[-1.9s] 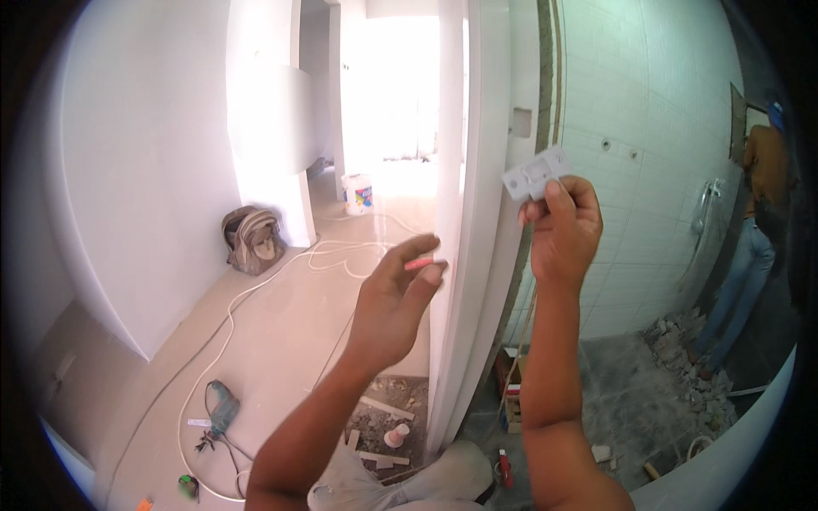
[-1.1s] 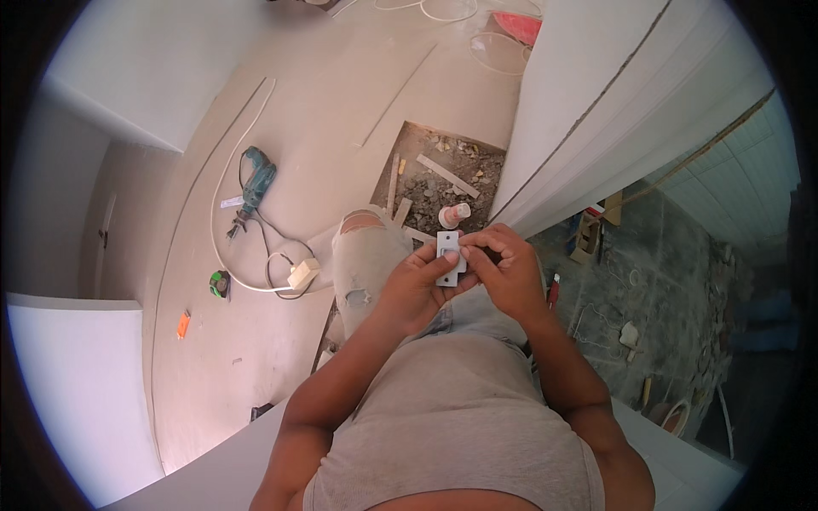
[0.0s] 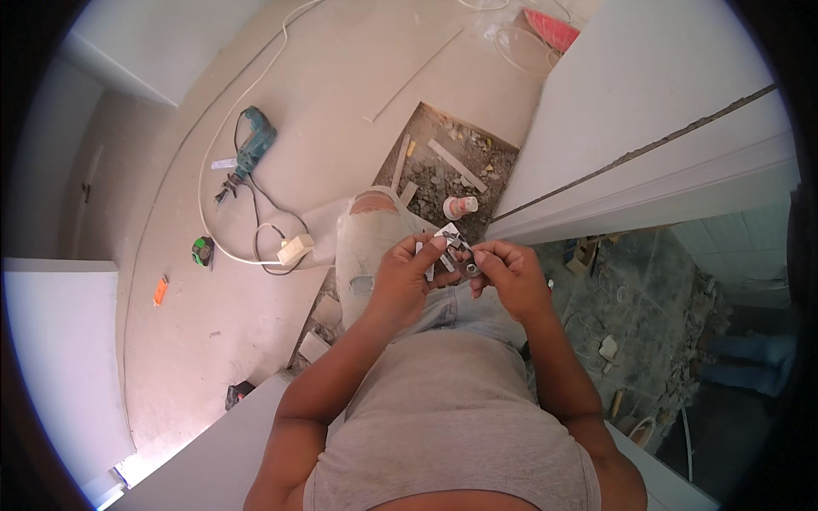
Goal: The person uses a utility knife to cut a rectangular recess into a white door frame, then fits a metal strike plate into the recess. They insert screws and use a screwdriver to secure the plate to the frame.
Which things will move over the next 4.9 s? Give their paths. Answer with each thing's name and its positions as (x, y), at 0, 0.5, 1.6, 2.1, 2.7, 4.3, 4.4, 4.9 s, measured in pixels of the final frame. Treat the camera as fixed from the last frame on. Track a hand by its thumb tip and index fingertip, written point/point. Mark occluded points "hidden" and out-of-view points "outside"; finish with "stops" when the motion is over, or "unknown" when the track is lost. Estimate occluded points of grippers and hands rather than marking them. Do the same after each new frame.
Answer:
metal strike plate: (458, 250) (445, 246) (455, 267) (453, 264) (454, 265) (449, 263) (449, 261) (442, 259)
left hand: (437, 235)/(442, 242) (427, 234)/(430, 239) (442, 249)/(444, 244) (444, 249)/(444, 246) (449, 252)/(445, 247) (441, 250)/(444, 247) (441, 251)/(444, 247) (431, 243)/(432, 243)
right hand: (478, 251)/(466, 257) (468, 263)/(463, 266) (470, 268)/(459, 275) (468, 266)/(460, 273) (470, 270)/(462, 274) (452, 267)/(457, 274) (450, 267)/(456, 275) (453, 265)/(450, 264)

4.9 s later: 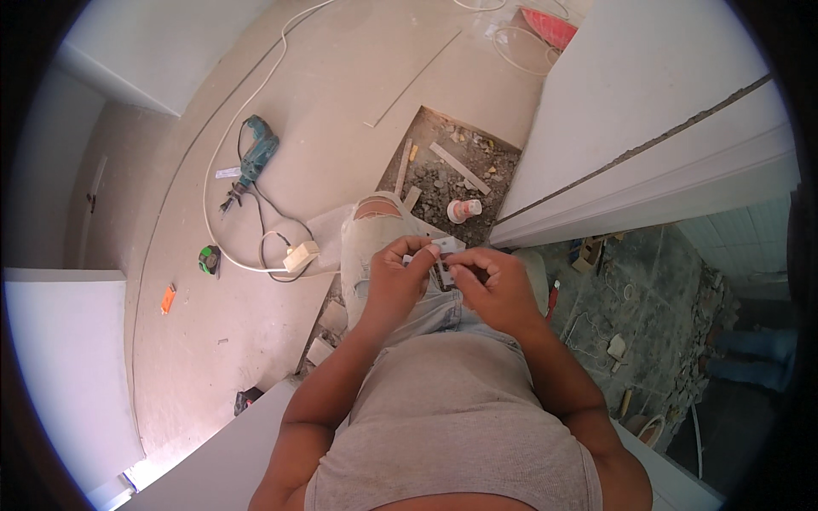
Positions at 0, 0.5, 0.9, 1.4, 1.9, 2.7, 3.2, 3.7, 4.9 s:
metal strike plate: (445, 263) (453, 260) (455, 262) (456, 262) (454, 259) (454, 247) (457, 257) (447, 262) (454, 258)
white plastic strike box insert: (410, 259) (421, 266) (425, 268) (424, 265) (421, 264) (428, 266) (432, 267) hidden (425, 270)
white protective film: (449, 248) (452, 255) (454, 256) (455, 256) (452, 250) (449, 238) (457, 246) (456, 234) (467, 232)
left hand: (433, 248)/(434, 247) (445, 255)/(445, 254) (447, 256)/(446, 256) (449, 252)/(448, 255) (443, 253)/(437, 247) (451, 266)/(455, 251) (456, 258)/(455, 248) (435, 253)/(441, 241) (445, 256)/(443, 250)
right hand: (456, 269)/(453, 268) (462, 254)/(461, 254) (465, 255)/(461, 257) (467, 250)/(462, 259) (463, 242)/(463, 246) (469, 241)/(467, 249) (464, 246)/(463, 250) (453, 259)/(456, 258) (454, 258)/(463, 260)

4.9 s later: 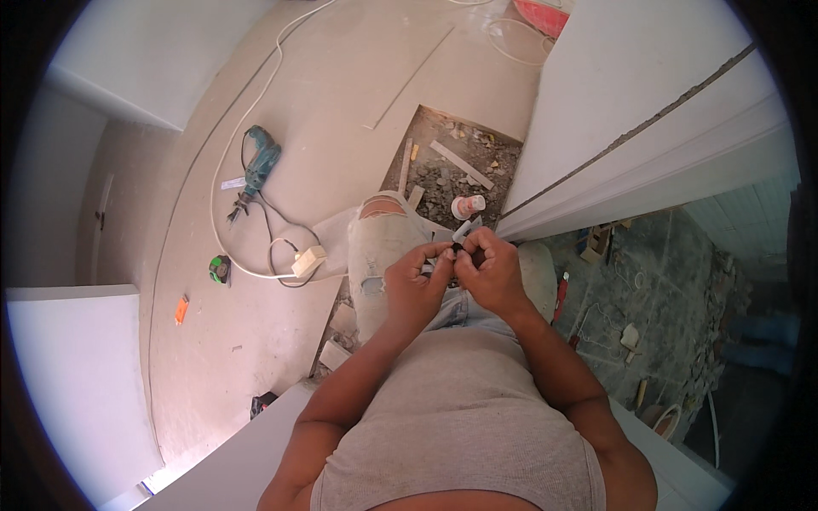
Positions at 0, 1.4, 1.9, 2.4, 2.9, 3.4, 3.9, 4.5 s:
metal strike plate: (455, 255) (433, 241) (442, 249) (414, 237) (427, 241) (441, 250) (444, 256) (427, 241)
white plastic strike box insert: (427, 268) (392, 249) (410, 255) (381, 248) (395, 259) hidden hidden hidden
white protective film: (467, 229) (447, 246) (442, 237) (435, 231) (428, 232) (441, 241) hidden hidden
left hand: (446, 254)/(444, 248) (415, 239)/(411, 239) (434, 247)/(430, 246) (403, 234)/(399, 238) (416, 243)/(409, 248) (438, 256)/(433, 259) (431, 253)/(429, 262) (412, 240)/(411, 247)
right hand: (455, 255)/(465, 257) (469, 233)/(467, 219) (447, 247)/(453, 239) (510, 200)/(500, 207) (438, 236)/(439, 221) (452, 236)/(453, 231) (478, 216)/(471, 219) (457, 239)/(458, 227)

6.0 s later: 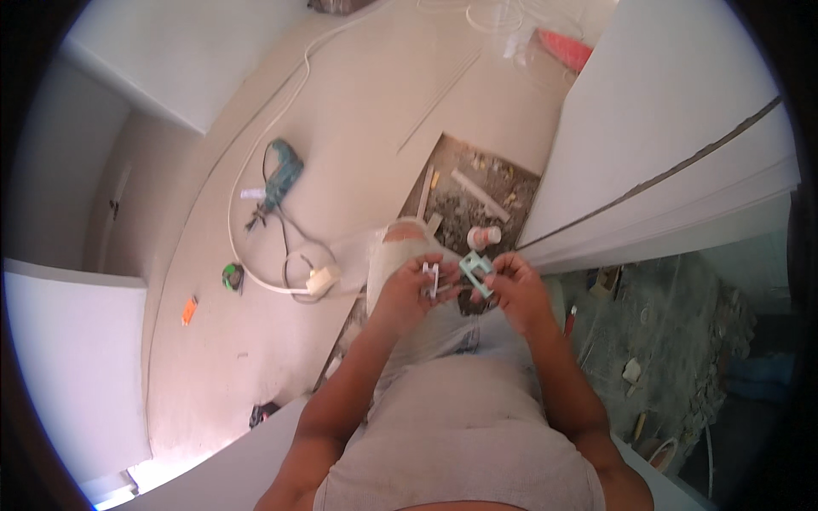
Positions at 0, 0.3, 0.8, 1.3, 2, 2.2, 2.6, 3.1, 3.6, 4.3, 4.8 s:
metal strike plate: (478, 273) (493, 279) (717, 280) (759, 259) hidden hidden hidden hidden hidden hidden hidden
white plastic strike box insert: (431, 277) (449, 232) (663, 172) hidden hidden hidden hidden hidden hidden hidden hidden
left hand: (428, 274)/(439, 261) (454, 237)/(456, 228) unknown
right hand: (485, 280)/(485, 263) (504, 279)/(505, 260) (724, 302)/(730, 282) (762, 277)/(770, 261) unknown

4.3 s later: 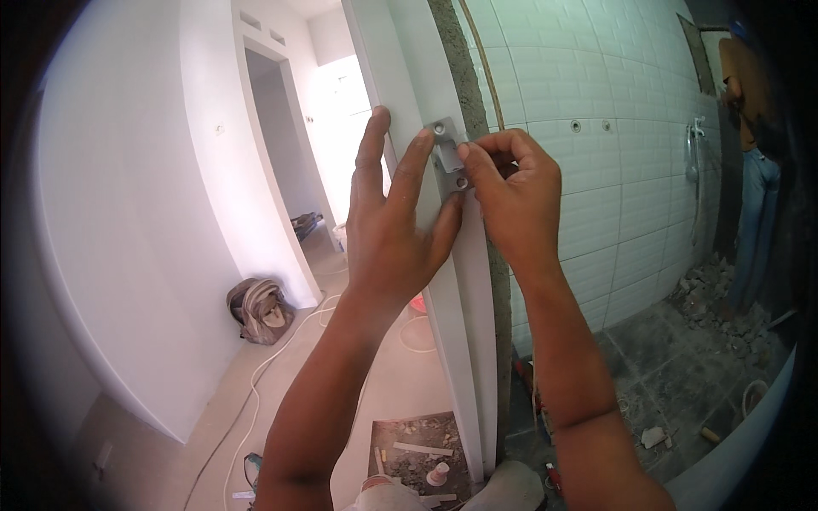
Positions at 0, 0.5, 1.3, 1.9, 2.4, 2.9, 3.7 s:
metal strike plate: (449, 155) (457, 145) (449, 136) (446, 141) (433, 145) (450, 139) (470, 143)
left hand: (443, 199)/(433, 131) (451, 178)/(449, 111) (448, 170)/(434, 103) (455, 173)/(423, 107) (438, 174)/(410, 108) (450, 174)/(424, 107) (470, 178)/(452, 111)
right hand: (464, 144)/(473, 156) (482, 134)/(478, 151) outside (468, 505)/(467, 497) (510, 491)/(515, 481) (512, 465)/(516, 461) (479, 133)/(492, 138)

